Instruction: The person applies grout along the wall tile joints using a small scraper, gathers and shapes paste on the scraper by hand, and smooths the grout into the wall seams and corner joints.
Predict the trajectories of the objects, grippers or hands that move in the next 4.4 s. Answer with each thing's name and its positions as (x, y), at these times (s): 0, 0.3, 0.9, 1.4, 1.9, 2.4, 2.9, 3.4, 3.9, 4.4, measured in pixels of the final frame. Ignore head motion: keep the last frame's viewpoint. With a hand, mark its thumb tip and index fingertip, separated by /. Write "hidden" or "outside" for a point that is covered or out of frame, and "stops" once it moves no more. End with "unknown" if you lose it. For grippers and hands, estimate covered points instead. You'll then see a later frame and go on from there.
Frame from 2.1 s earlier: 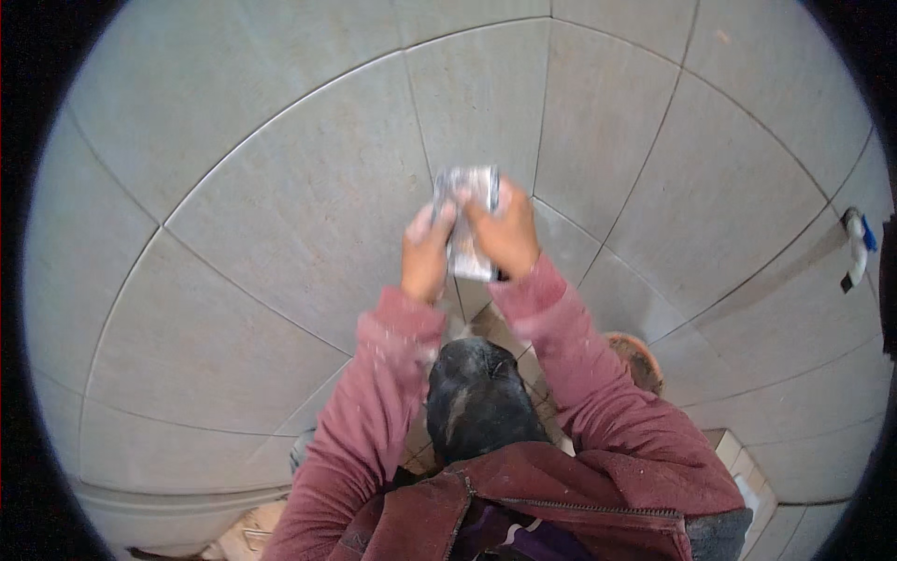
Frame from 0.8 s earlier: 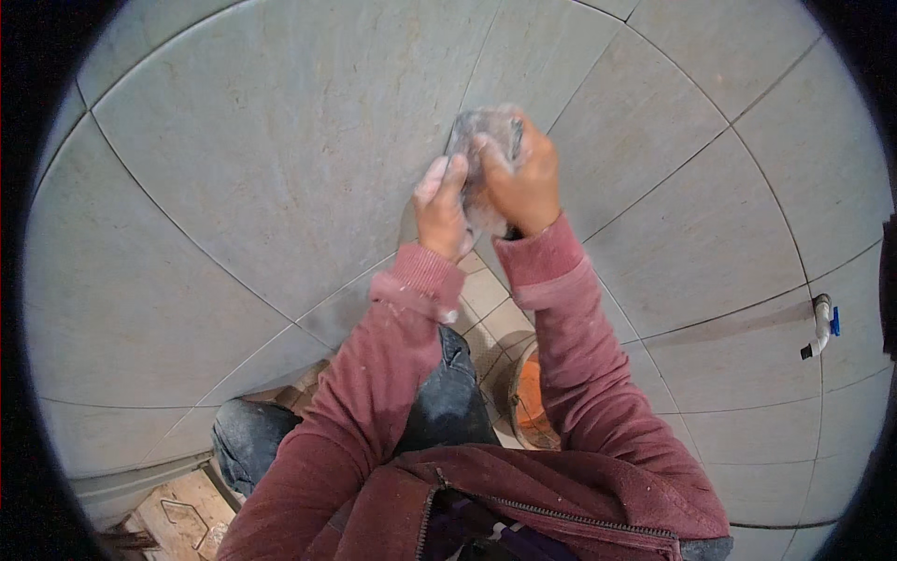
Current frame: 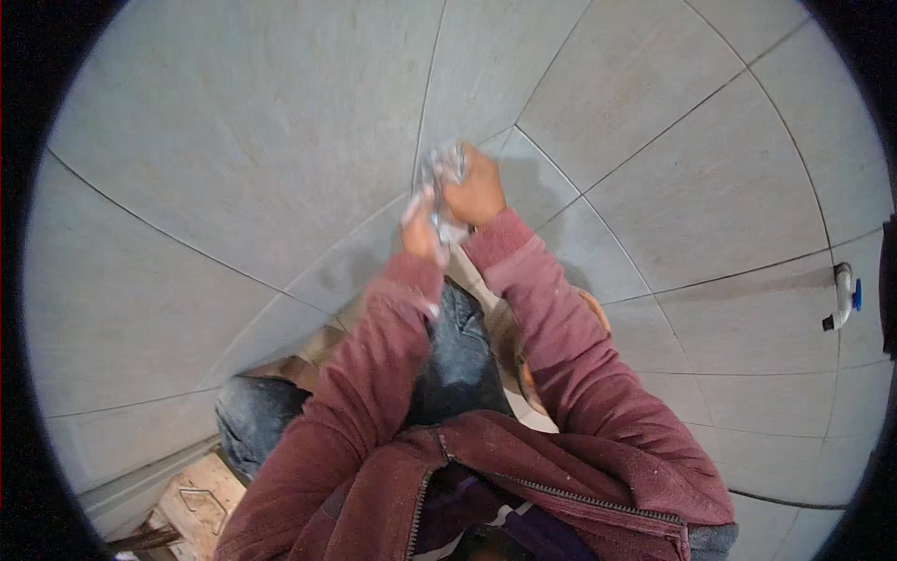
small flat grout scraper: (444, 182) (422, 223) (404, 174) (406, 38) (476, 60) (450, 224) (389, 247) (330, 285) (375, 293) (414, 226)
left hand: (429, 192)/(443, 187) (413, 217)/(416, 218) (404, 165)/(402, 170) (416, 15)/(393, 11) (72, 345)/(47, 329) (87, 316)/(56, 296) (141, 213)/(140, 177) (151, 230)/(152, 207) (149, 247)/(150, 231) (170, 270)/(173, 249)
right hand: (446, 174)/(453, 157) (429, 205)/(426, 202) (418, 162)/(409, 166) (449, 9)/(429, 15) (476, 35)/(489, 13) (445, 214)/(447, 192) (391, 216)/(400, 206) (333, 257)/(339, 249) (373, 285)/(380, 269) (415, 219)/(430, 211)

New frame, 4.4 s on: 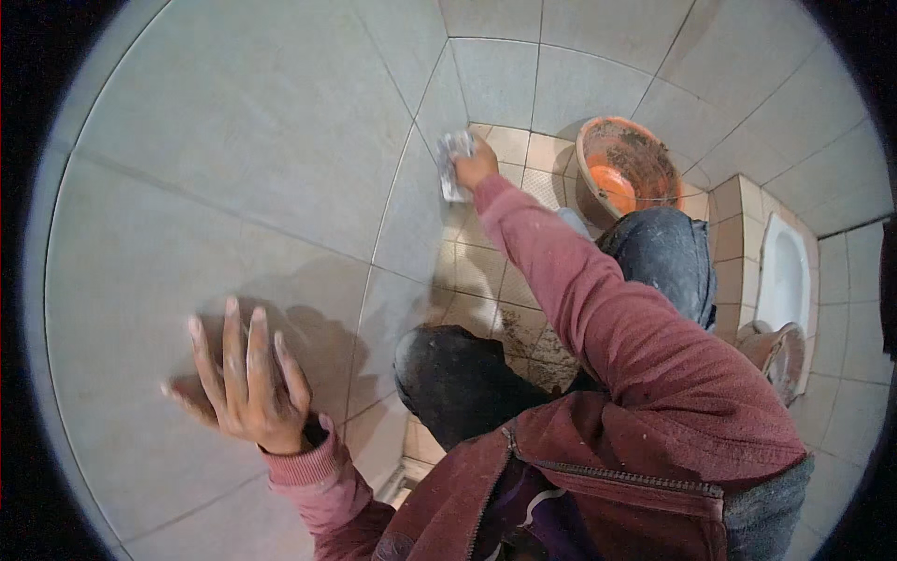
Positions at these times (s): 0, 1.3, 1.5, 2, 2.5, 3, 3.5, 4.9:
small flat grout scraper: (455, 165) (397, 58) (402, 39) (400, 29) (385, 18) (411, 82) (424, 116) (413, 107)
left hand: (273, 332)/(262, 309) (390, 288)/(375, 253) (414, 103)/(398, 92) (394, 53)/(403, 40) (388, 47)/(398, 28) (417, 102)/(424, 89) (445, 132)/(446, 119) (417, 122)/(426, 107)
right hand: (452, 158)/(457, 144) (399, 54)/(402, 41) (369, 11)/(361, 2) (415, 33)/(406, 14) (401, 24)/(384, 4) (428, 90)/(404, 71) (439, 124)/(417, 108) (431, 121)/(412, 102)

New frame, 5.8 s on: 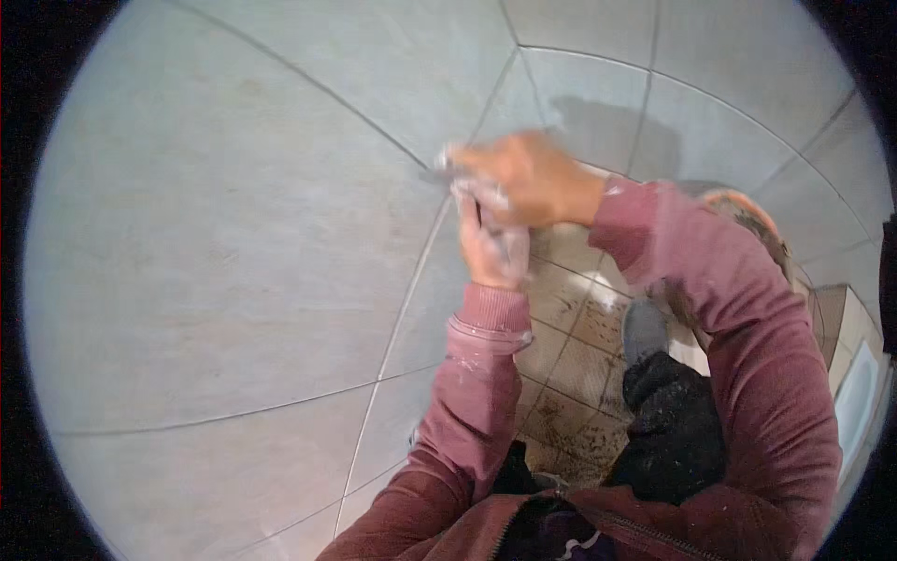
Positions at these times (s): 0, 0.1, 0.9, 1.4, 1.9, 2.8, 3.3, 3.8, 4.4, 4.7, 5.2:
small flat grout scraper: (451, 174) (386, 82) (364, 60) (412, 134) outside outside (433, 148) (299, 23) (441, 157) (481, 205) (427, 143)
left hand: (460, 195)/(480, 167) (398, 115)/(426, 76) (386, 101)/(410, 67) (464, 153)/(464, 119) outside outside (456, 165)/(475, 136) (344, 75)/(370, 32) (480, 186)/(492, 161) (514, 219)/(516, 205) (460, 156)/(479, 128)
right hand: (476, 190)/(442, 162) (417, 102)/(372, 69) (402, 82)/(346, 49) (447, 139)/(396, 121) unknown

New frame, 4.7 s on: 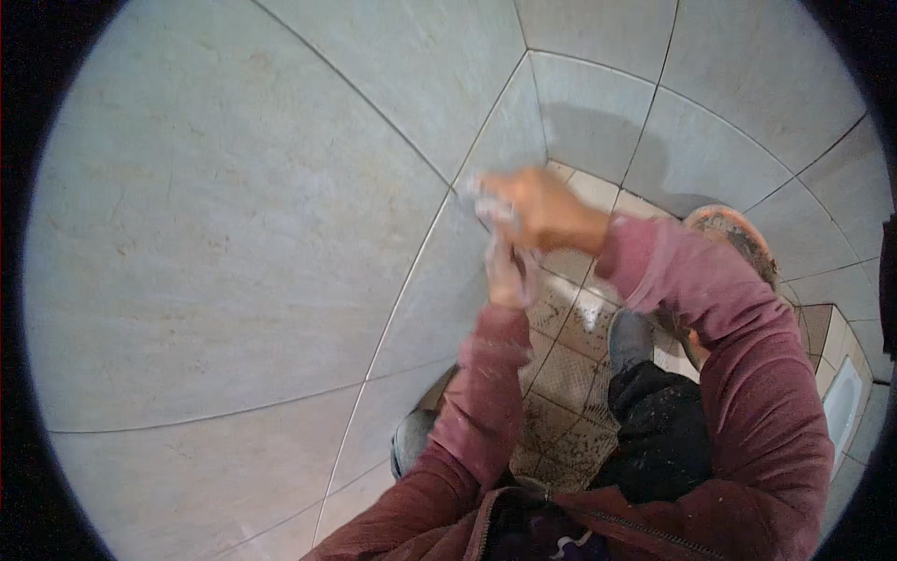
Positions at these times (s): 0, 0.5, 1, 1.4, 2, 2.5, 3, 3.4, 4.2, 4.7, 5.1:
small flat grout scraper: (481, 206) (436, 137) (513, 228) (449, 134) (464, 157) (480, 196) (448, 138) (445, 141) (481, 193) (430, 125) (421, 83)
left hand: (510, 223)/(512, 208) (463, 154)/(484, 127) (536, 236)/(541, 222) (449, 161)/(456, 132) (480, 193)/(473, 169) (486, 219)/(495, 200) (456, 173)/(460, 144) (461, 179)/(455, 152) (511, 229)/(505, 205) (463, 151)/(471, 121) (447, 131)/(467, 112)
right hand: (487, 216)/(475, 192) (456, 153)/(418, 126) (511, 230)/(499, 214) (436, 136)/(427, 94) (461, 159)/(454, 135) (478, 197)/(463, 171) (442, 140)/(426, 97) (444, 140)/(441, 117) (480, 199)/(466, 175) (437, 134)/(410, 106) (430, 91)/(416, 52)

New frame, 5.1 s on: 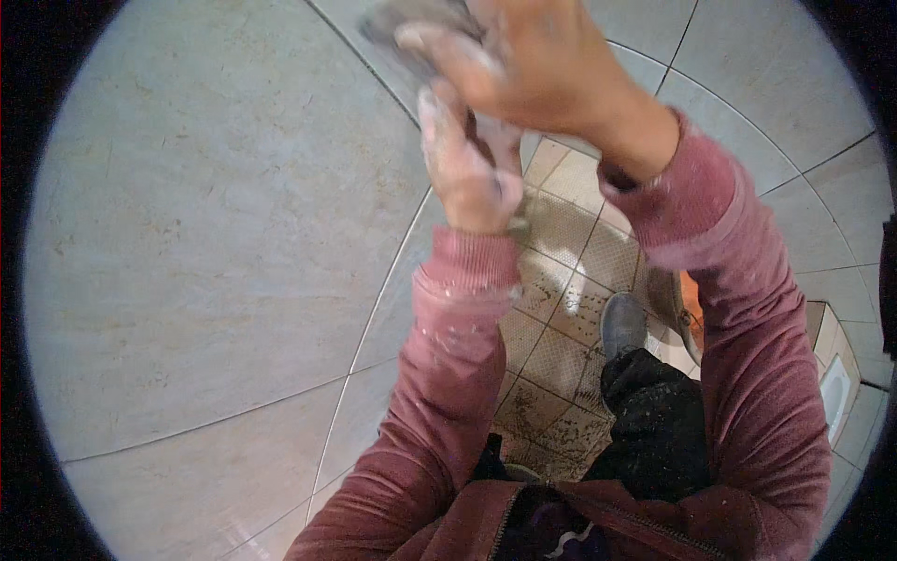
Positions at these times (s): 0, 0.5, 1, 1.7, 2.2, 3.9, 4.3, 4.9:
small flat grout scraper: (421, 35) (391, 37) (466, 156) (516, 219) (532, 240) (496, 245) (489, 243) (473, 238)
left hand: (444, 95)/(467, 76) (444, 88)/(456, 61) (500, 175)/(498, 153) (515, 267)/(511, 249) (517, 324)/(508, 301) (509, 244)/(509, 246) (501, 243)/(503, 244) (482, 248)/(480, 228)
right hand: (430, 45)/outside (419, 19)/(401, 18) (481, 164)/(455, 143) (499, 212)/(496, 191) (529, 218)/(532, 218) (496, 232)/(492, 242) (485, 239)/(481, 242) (474, 227)/(471, 233)

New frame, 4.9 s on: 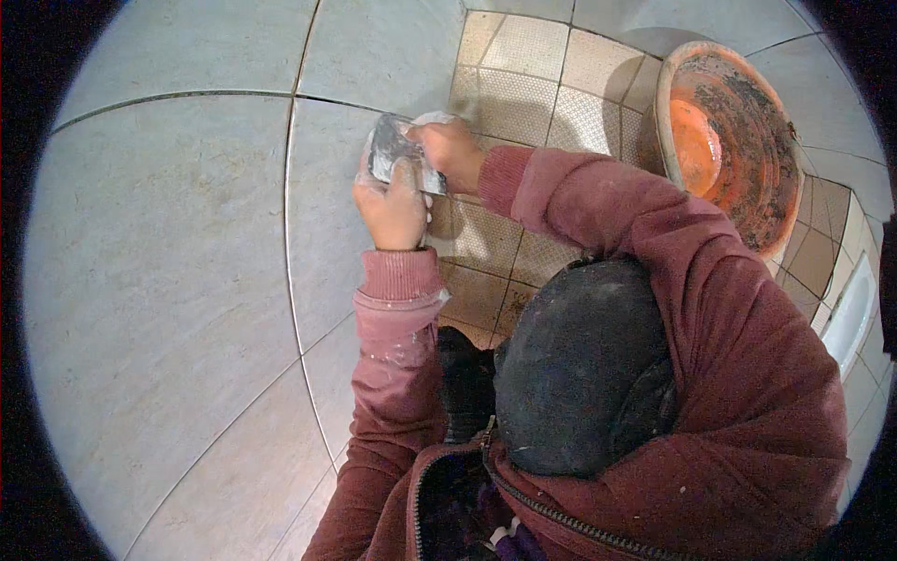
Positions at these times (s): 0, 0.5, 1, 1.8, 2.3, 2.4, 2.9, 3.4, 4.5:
small flat grout scraper: (405, 151) (422, 150) (415, 149) (433, 149) (414, 150) (410, 149) (382, 146) (348, 148) (410, 106)
left hand: (409, 164)/(403, 141) (424, 153)/(415, 136) (415, 157)/(408, 131) (435, 151)/(432, 141) (419, 152)/(419, 136) (417, 152)/(417, 136) (389, 148)/(394, 147) (351, 146)/(355, 152) (506, 251)/(480, 227)
right hand: (409, 137)/(410, 143) (434, 152)/(429, 148) (426, 151)/(421, 139) (428, 145)/(426, 142) (415, 137)/(408, 134) (416, 136)/(413, 135) (393, 147)/(399, 140) (373, 154)/(364, 131) (449, 122)/(411, 105)

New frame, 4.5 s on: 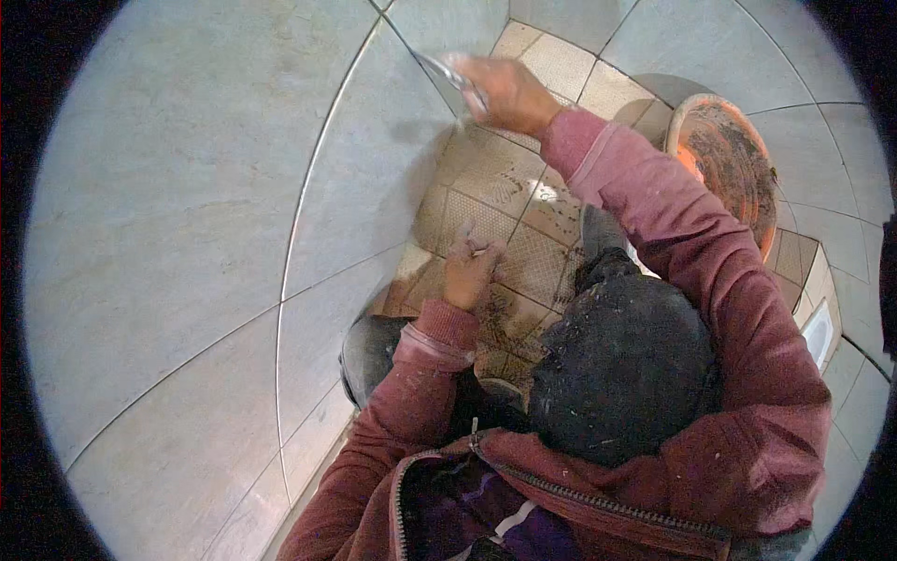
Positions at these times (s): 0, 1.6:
small flat grout scraper: (446, 76) (513, 136)
right hand: (477, 102)/(449, 74) (502, 119)/(487, 98)

